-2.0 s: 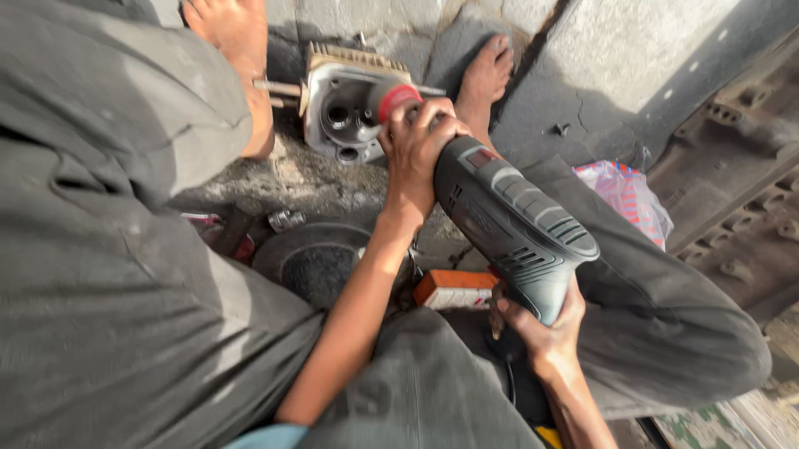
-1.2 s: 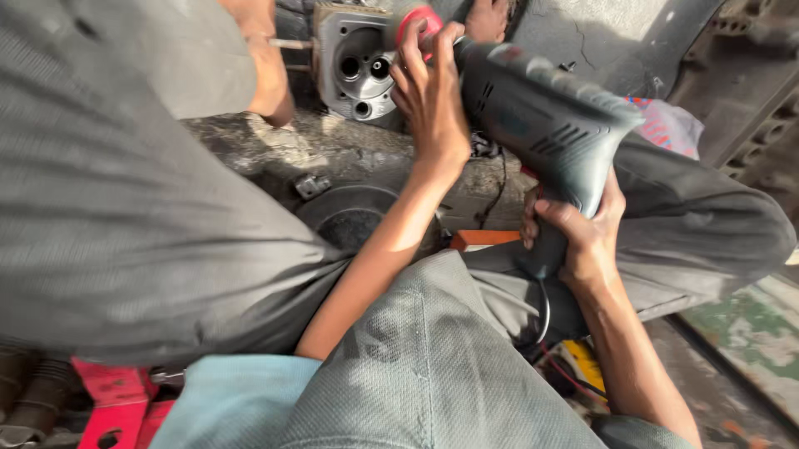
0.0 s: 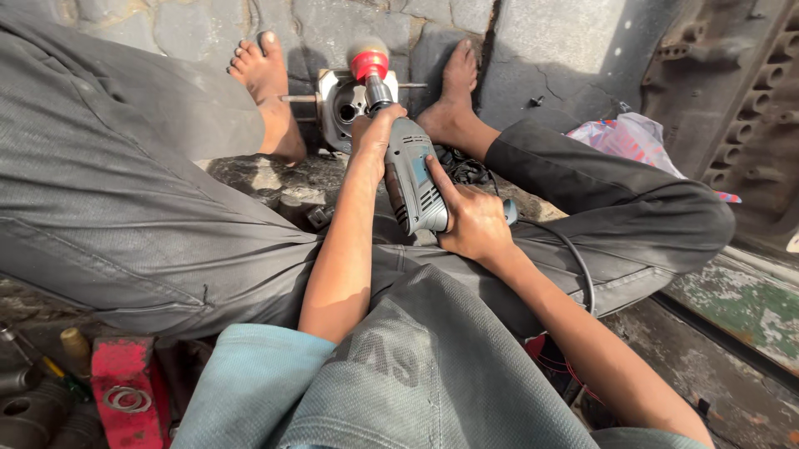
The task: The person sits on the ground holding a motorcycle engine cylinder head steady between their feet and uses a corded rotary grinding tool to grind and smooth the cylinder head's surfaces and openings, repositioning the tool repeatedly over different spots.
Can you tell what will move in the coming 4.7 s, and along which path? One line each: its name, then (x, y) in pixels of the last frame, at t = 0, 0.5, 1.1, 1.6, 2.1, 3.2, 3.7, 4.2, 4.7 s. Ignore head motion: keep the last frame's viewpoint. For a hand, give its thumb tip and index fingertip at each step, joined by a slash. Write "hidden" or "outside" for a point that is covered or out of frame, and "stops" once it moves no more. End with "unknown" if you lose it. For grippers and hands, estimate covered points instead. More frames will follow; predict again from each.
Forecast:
gray corded drill with red wire cup brush: (407, 165) (411, 173) (406, 178) (420, 181) (399, 185) (400, 198) (377, 194) (385, 188) (377, 184)
left hand: (405, 102)/(401, 115) (413, 112)/(412, 122) (406, 117)/(399, 124) (431, 123)/(422, 128) (402, 126)/(397, 125) (405, 139)/(395, 142) (374, 136)/(368, 134) (391, 128)/(371, 133) (379, 128)/(373, 127)
right hand: (444, 232)/(433, 156) (428, 245)/(431, 159) (429, 249)/(404, 167) (423, 257)/(417, 170) (418, 258)/(400, 175) (417, 274)/(396, 190) (405, 270)/(373, 188) (407, 268)/(380, 182) (402, 261)/(376, 178)

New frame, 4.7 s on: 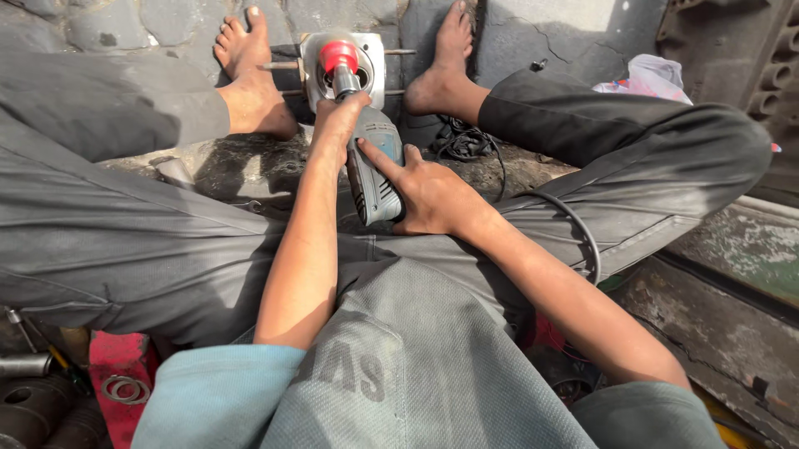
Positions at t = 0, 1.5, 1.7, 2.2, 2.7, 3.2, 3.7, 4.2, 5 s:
gray corded drill with red wire cup brush: (372, 152) (449, 84) (454, 90) (454, 91) (454, 82) (419, 76) (386, 95) (402, 94) (416, 76)
left hand: (372, 94)/(368, 99) (417, 32)/(444, 2) (422, 49)/(453, 66) (417, 44)/(450, 62) (408, 32)/(441, 53) (367, 24)/(396, 46) (336, 45)/(372, 57) (343, 40)/(377, 60) (361, 18)/(393, 35)
right hand: (402, 231)/(366, 138) (447, 128)/(449, 84) (450, 137)/(454, 99) (453, 139)/(456, 99) (454, 132)/(456, 93) (427, 129)/(428, 89) (407, 160)/(410, 80) (414, 154)/(416, 119) (425, 131)/(424, 104)

